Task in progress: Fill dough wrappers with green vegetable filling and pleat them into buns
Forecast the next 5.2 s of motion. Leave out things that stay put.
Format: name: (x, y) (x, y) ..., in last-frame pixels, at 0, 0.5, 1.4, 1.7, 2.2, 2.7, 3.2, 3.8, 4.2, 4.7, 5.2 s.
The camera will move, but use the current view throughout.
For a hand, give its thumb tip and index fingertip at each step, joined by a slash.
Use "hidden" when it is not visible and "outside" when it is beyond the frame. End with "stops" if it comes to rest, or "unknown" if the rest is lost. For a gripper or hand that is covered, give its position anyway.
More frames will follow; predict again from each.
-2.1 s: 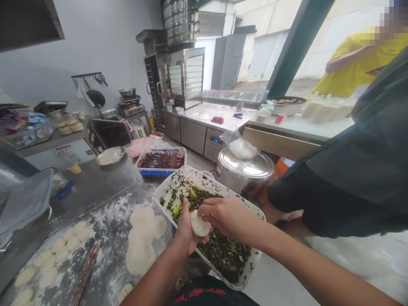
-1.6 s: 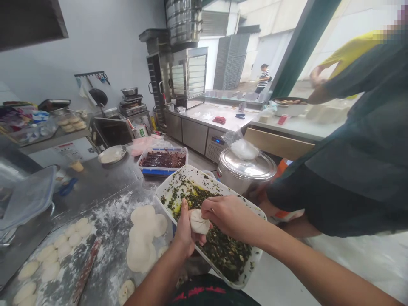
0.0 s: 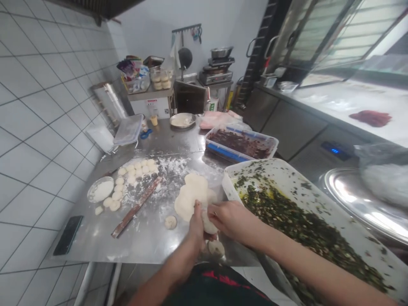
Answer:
pleated white bun: (209, 221) (180, 215) (168, 201) (163, 191) (165, 194) stops
round white dough wrapper: hidden hidden hidden hidden (193, 190) (193, 194) (189, 197) (235, 206) (273, 211) (272, 213) (263, 204)
flat metal filling spatula: hidden hidden hidden hidden hidden hidden (363, 285) (363, 285) (350, 279) (335, 272) (321, 265)
left hand: (197, 202)/(213, 217) (166, 200)/(182, 211) (156, 187)/(171, 191) (144, 190)/(154, 191) (151, 192)/(159, 194) (153, 192)/(158, 193) (185, 190)/(192, 189) (234, 207)/(236, 192) (276, 209)/(273, 198) (274, 210)/(275, 202) (264, 200)/(264, 192)
right hand: (214, 214)/(215, 219) (180, 207)/(176, 208) (163, 204)/(159, 187) (162, 192)/(159, 183) (195, 187)/(193, 183) (194, 191)/(195, 189) (195, 192)/(196, 188) outside outside/(403, 299) (382, 279)/(363, 271) (358, 278)/(337, 270)

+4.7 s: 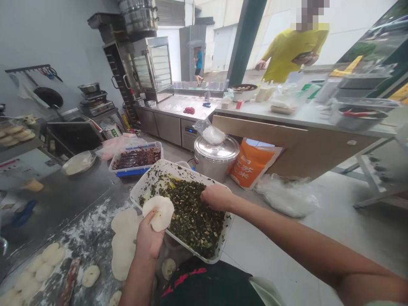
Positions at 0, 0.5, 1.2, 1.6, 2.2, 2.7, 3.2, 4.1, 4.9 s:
round white dough wrapper: (159, 212) (154, 208) (171, 206) (160, 206) (158, 206) (170, 207) (165, 205) stops
flat metal filling spatula: (205, 211) (200, 214) (176, 207) (185, 207) (199, 206) (174, 204) (194, 195) (197, 199) (199, 200)
left hand: (158, 209)/(157, 202) (152, 206)/(151, 198) (163, 198)/(169, 193) (150, 200)/(154, 193) (151, 201)/(155, 195) (162, 199)/(169, 194) (156, 199)/(161, 193) stops
right hand: (211, 201)/(207, 202) (205, 211)/(201, 214) (203, 210)/(184, 206) (209, 204)/(201, 205) (203, 205)/(198, 208) (197, 210)/(180, 205) (207, 199)/(200, 196) (208, 199)/(203, 200) (208, 199)/(203, 201)

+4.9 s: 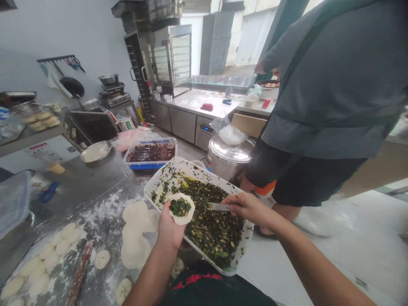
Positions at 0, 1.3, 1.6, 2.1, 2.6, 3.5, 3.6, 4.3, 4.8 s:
round white dough wrapper: (180, 208) (186, 208) (186, 209) (188, 209) (191, 212) (208, 230) (210, 231) (205, 217) (201, 212)
flat metal filling spatula: (219, 207) (217, 201) (215, 200) (210, 211) (236, 205) (253, 202) stops
left hand: (173, 199)/(177, 193) (176, 200)/(182, 195) (176, 200)/(181, 195) (180, 200)/(186, 195) (184, 202)/(186, 198) (208, 222)/(209, 215) (209, 225)/(211, 218) (206, 213)/(206, 204) (200, 204)/(204, 199)
right hand: (230, 207)/(223, 208) (234, 207)/(225, 202) (232, 208)/(221, 201) (221, 215)/(217, 216) (252, 201)/(252, 208) (207, 214)/(207, 213) (207, 215)/(207, 216) (205, 202)/(205, 205) (204, 196)/(206, 199)

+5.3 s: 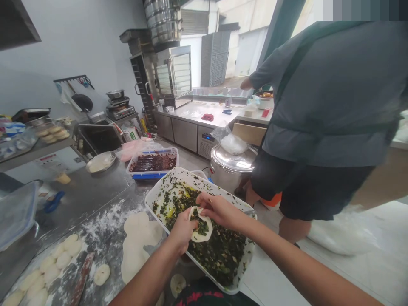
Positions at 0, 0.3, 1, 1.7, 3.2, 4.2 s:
round white dough wrapper: (200, 224) (201, 230) (198, 222) (198, 223) (194, 212) (198, 217)
left hand: (202, 225)/(205, 211) (201, 231)/(209, 221) (201, 227)/(203, 208) (200, 224)/(201, 205) (195, 208)/(197, 200) (198, 213)/(200, 203)

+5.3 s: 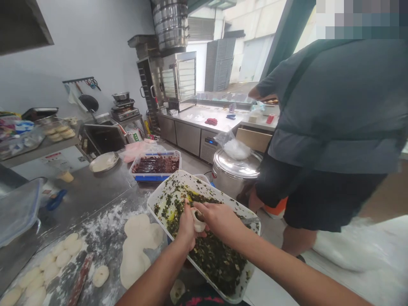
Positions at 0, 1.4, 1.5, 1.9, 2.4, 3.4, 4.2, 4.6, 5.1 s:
round white dough wrapper: (198, 220) (198, 221) (198, 222) (198, 222) (197, 221) (191, 215) (198, 221) (200, 219) (200, 222)
left hand: (188, 200)/(203, 210) (185, 201)/(206, 211) (186, 200)/(206, 211) (185, 202)/(205, 212) (186, 201)/(202, 212) (178, 197)/(194, 208) (187, 203)/(205, 210) (186, 203)/(204, 206) (185, 205)/(205, 211)
right hand: (205, 218)/(199, 212) (205, 213)/(205, 216) (205, 215)/(202, 214) (205, 215)/(208, 219) (202, 215)/(194, 216) (205, 243)/(200, 247) (207, 213)/(209, 218) (209, 210)/(208, 216) (208, 214)/(210, 221)

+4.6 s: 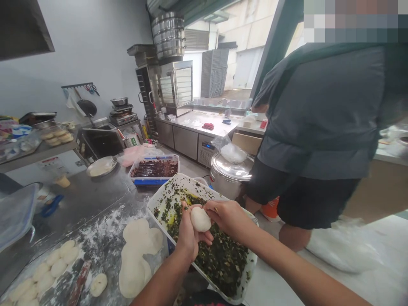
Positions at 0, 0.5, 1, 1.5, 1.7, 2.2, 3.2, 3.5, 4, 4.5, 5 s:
round white dough wrapper: (200, 219) (200, 222) (198, 221) (197, 217) (198, 217) (198, 223) (200, 229) (200, 230) (202, 232) (202, 230) (202, 228)
left hand: (186, 204)/(204, 207) (185, 206)/(205, 212) (184, 204)/(204, 211) (182, 201)/(205, 207) (186, 201)/(207, 214) (190, 202)/(204, 217) (185, 209)/(205, 218) (187, 209)/(207, 221) (188, 209)/(208, 227) (189, 210)/(209, 224) (188, 207)/(209, 223)
right hand: (208, 211)/(208, 216) (208, 214)/(210, 221) (209, 213)/(206, 216) (208, 210)/(207, 215) (209, 210)/(207, 212) (210, 217)/(205, 220) (213, 221)/(209, 224) (212, 224)/(210, 227) (212, 220)/(210, 224) stops

